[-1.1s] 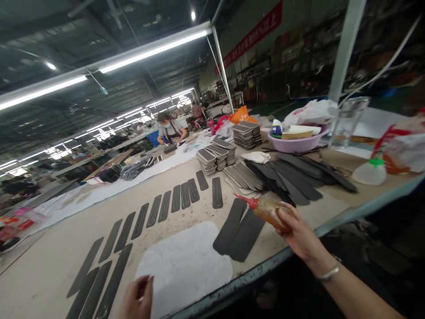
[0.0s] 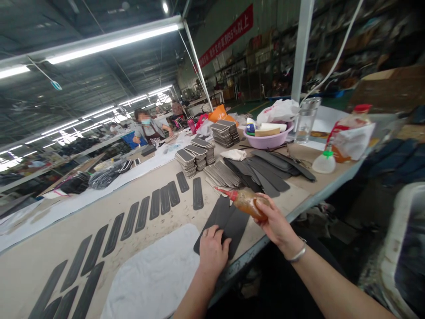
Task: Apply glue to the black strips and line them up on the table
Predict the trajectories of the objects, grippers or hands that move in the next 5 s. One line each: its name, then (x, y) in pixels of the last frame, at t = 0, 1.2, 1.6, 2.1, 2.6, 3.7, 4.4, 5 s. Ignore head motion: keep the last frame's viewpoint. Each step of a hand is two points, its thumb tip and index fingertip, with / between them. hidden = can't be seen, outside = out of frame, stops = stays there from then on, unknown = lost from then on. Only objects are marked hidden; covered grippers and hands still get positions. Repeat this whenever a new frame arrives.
glue bottle with red nozzle: (248, 202) (243, 209) (215, 232) (166, 274) (172, 264) (173, 269) (172, 280) (193, 224)
long black strip: (214, 220) (174, 244) (164, 257) (159, 260) (160, 258) (163, 258) stops
left hand: (227, 239)/(223, 232) (159, 259)/(162, 256) (144, 297)/(152, 289) (144, 304)/(155, 295) (147, 302)/(154, 296) (149, 301)/(155, 293) stops
right hand: (258, 202)/(259, 196) (252, 209)/(252, 201) (218, 234)/(222, 218) (171, 276)/(171, 263) (176, 266)/(174, 255) (180, 270)/(175, 260) (179, 282)/(174, 271) (195, 227)/(194, 218)

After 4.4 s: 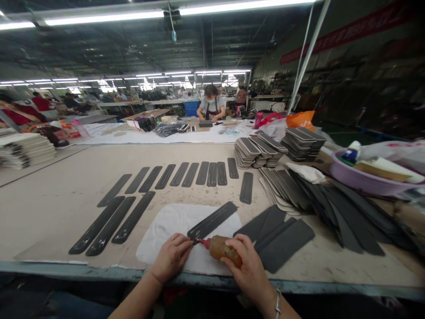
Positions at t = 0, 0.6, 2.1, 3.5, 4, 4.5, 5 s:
glue bottle with red nozzle: (222, 249) (253, 215) (257, 219) (318, 221) (328, 221) (356, 219) (351, 222)
long black strip: (212, 222) (211, 222) (212, 222) (156, 213) (152, 213) stops
left hand: (191, 246)/(195, 244) (191, 246)/(196, 244) (192, 246)/(196, 243) (140, 238)/(139, 242) (139, 239)/(141, 239) (184, 231)/(182, 230) (241, 235)/(238, 234)
right hand: (228, 256)/(227, 243) (255, 218)/(257, 210) (258, 222)/(261, 213) (331, 225)/(331, 216) (347, 224)/(337, 218) (382, 227)/(365, 224) (375, 227)/(361, 223)

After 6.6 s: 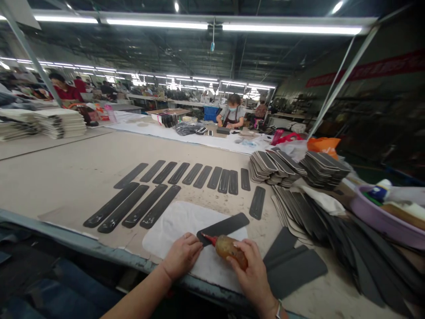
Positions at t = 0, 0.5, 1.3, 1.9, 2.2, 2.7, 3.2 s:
glue bottle with red nozzle: (228, 249) (256, 235) (242, 247) (237, 258) (259, 245) (267, 230) (259, 245)
right hand: (233, 256)/(235, 246) (257, 242)/(260, 233) (246, 254)/(247, 244) (242, 266)/(243, 255) (261, 251)/(263, 241) (269, 233)/(272, 226) (262, 250)/(266, 241)

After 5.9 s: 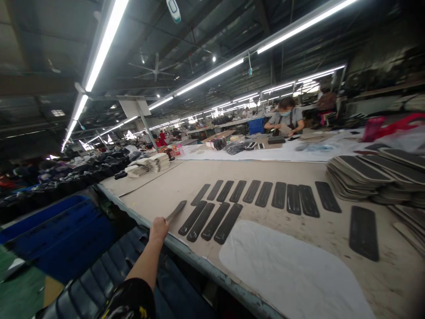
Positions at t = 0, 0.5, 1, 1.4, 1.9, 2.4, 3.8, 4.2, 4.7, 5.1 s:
glue bottle with red nozzle: hidden hidden hidden hidden hidden outside outside (368, 317) (325, 295) (394, 308)
long black strip: outside outside outside outside outside (410, 272) (325, 274) (318, 270) stops

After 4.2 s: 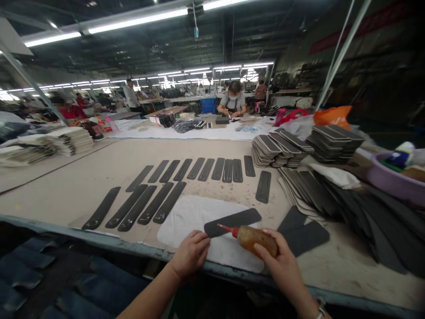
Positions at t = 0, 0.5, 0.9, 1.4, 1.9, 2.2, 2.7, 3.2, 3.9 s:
glue bottle with red nozzle: (254, 240) (234, 237) (267, 229) (249, 240) (266, 236) (241, 250) (282, 234) (284, 232) (239, 244)
right hand: (259, 244)/(264, 233) (238, 246)/(237, 233) (269, 234)/(272, 225) (253, 248)/(255, 236) (269, 242)/(273, 233) (244, 259)/(243, 246) (284, 238)/(290, 230) (285, 235)/(290, 227) (242, 251)/(243, 239)

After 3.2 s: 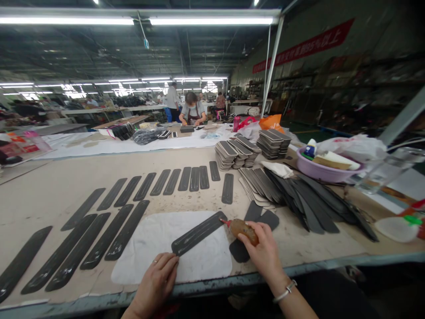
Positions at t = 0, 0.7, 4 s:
glue bottle with red nozzle: (242, 231) (203, 257) (297, 222)
left hand: (175, 267)/(180, 261) (173, 267)/(180, 262) (181, 237)/(181, 236)
right hand: (243, 234)/(246, 224) (207, 263)/(206, 250) (311, 225)/(309, 218)

